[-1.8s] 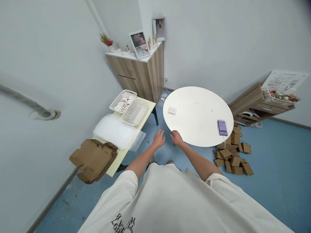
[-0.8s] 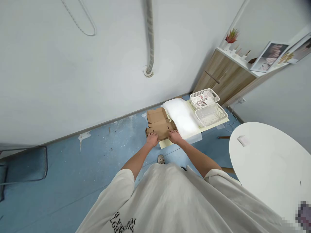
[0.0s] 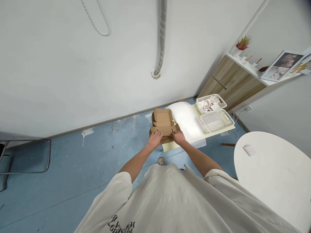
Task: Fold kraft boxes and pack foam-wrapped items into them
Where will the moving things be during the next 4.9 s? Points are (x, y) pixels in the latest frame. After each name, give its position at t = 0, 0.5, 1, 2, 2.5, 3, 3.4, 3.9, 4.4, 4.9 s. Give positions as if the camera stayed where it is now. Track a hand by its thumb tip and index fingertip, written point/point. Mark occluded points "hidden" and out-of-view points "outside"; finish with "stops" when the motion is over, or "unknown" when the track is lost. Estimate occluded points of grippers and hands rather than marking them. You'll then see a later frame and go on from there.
kraft cardboard mailer box: (164, 124) (167, 118) (204, 120) (295, 189) (282, 178) (278, 176) stops
left hand: (160, 139)/(163, 137) (163, 130)/(167, 128) (203, 138)/(207, 130) (275, 187)/(287, 189) (263, 174)/(267, 177) (264, 179)/(268, 180) (267, 178)/(274, 180) (266, 177)/(271, 179) (267, 178)/(274, 180) (262, 168)/(263, 167)
right hand: (174, 136)/(172, 135) (179, 129)/(176, 125) (219, 134)/(214, 127) (304, 214)/(297, 205) (283, 197)/(275, 192) (279, 192)/(273, 192) (295, 186)/(290, 183) (302, 193)/(293, 190) (274, 187)/(283, 182) (275, 187)/(283, 183)

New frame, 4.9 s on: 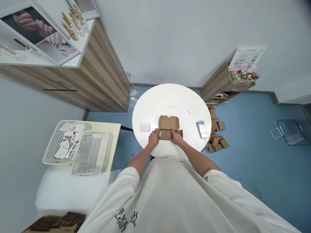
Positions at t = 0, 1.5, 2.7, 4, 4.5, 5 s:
left hand: (158, 137)/(159, 132) (163, 139)/(166, 132) (163, 140)/(166, 133) (163, 139)/(165, 133) (144, 127)/(139, 126) (146, 129)/(142, 127)
right hand: (172, 139)/(172, 128) (172, 139)/(172, 129) (174, 138)/(175, 135) (176, 139)/(172, 129) stops

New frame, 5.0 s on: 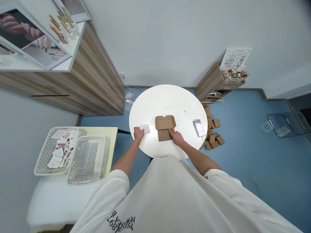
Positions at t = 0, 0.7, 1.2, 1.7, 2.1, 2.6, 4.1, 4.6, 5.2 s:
small pink wrapped packet: (145, 129) (169, 134) (171, 134) (172, 133) (172, 133) (172, 133) hidden hidden hidden
left hand: (144, 130)/(139, 129) (165, 135)/(163, 132) (165, 139)/(167, 137) (153, 126)/(153, 127) (154, 119)/(158, 125) (155, 118)/(161, 122) (162, 132)/(160, 124) (160, 129)/(161, 125) (160, 129)/(162, 125)
right hand: (174, 138)/(169, 129) (174, 138)/(171, 127) (175, 138)/(171, 129) (181, 127)/(180, 125) (178, 122)/(174, 124) (183, 120)/(176, 120) (176, 132)/(176, 125) (177, 129)/(176, 124) (177, 129)/(175, 124)

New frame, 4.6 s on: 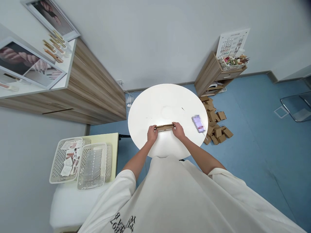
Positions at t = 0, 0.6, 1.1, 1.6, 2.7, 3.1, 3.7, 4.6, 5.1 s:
kraft cardboard mailer box: (165, 128) (165, 128) (165, 128) (164, 127) (165, 136) (190, 132) (232, 124) hidden hidden
left hand: (157, 130)/(157, 126) (157, 130)/(158, 126) (158, 137)/(158, 127) (155, 132)/(153, 125) (159, 143)/(158, 135) (181, 143)/(181, 133) (224, 132)/(225, 121) (206, 131)/(204, 123) (181, 139)/(180, 131)
right hand: (174, 128)/(172, 123) (174, 128)/(171, 123) (171, 134)/(171, 124) (171, 129)/(173, 121) (171, 143)/(175, 136) (197, 140)/(200, 134) (238, 133)/(239, 129) (224, 133)/(220, 128) (198, 138)/(196, 133)

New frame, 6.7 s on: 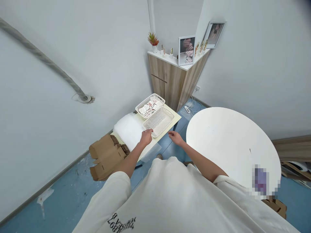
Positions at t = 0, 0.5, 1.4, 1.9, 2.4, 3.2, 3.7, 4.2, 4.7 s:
small clear hinged plastic case: hidden hidden (162, 125) (195, 137) (218, 158) (218, 159) (219, 157) (220, 156) (221, 156)
left hand: (150, 137)/(154, 133) (148, 135)/(152, 132) (158, 125)/(160, 122) (190, 137)/(191, 135) (211, 157)/(212, 155) (215, 162)/(212, 158) (215, 158)/(213, 153) (214, 158)/(216, 152) (217, 153)/(218, 152)
right hand: (169, 135)/(167, 133) (154, 135)/(154, 136) (166, 126)/(165, 125) (200, 140)/(201, 140) (224, 162)/(223, 159) (223, 165)/(221, 157) (223, 166)/(221, 160) (221, 163)/(221, 159) (226, 159)/(222, 158)

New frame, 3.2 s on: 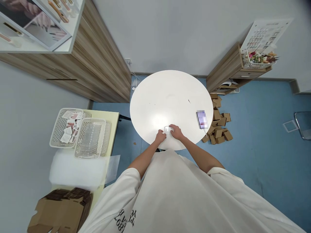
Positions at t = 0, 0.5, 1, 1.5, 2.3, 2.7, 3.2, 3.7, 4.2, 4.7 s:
small clear hinged plastic case: (167, 130) (167, 128) (167, 126) (166, 127) (164, 127) (163, 127) (164, 129) (163, 128) (164, 126) (164, 123)
left hand: (165, 135)/(163, 132) (164, 132)/(163, 127) (163, 133)/(163, 125) (162, 127)/(163, 126) (162, 126)/(162, 125) (161, 127)/(162, 125) (162, 129)/(161, 127) (162, 128)/(161, 126) (160, 133)/(159, 127) (162, 131)/(161, 125)

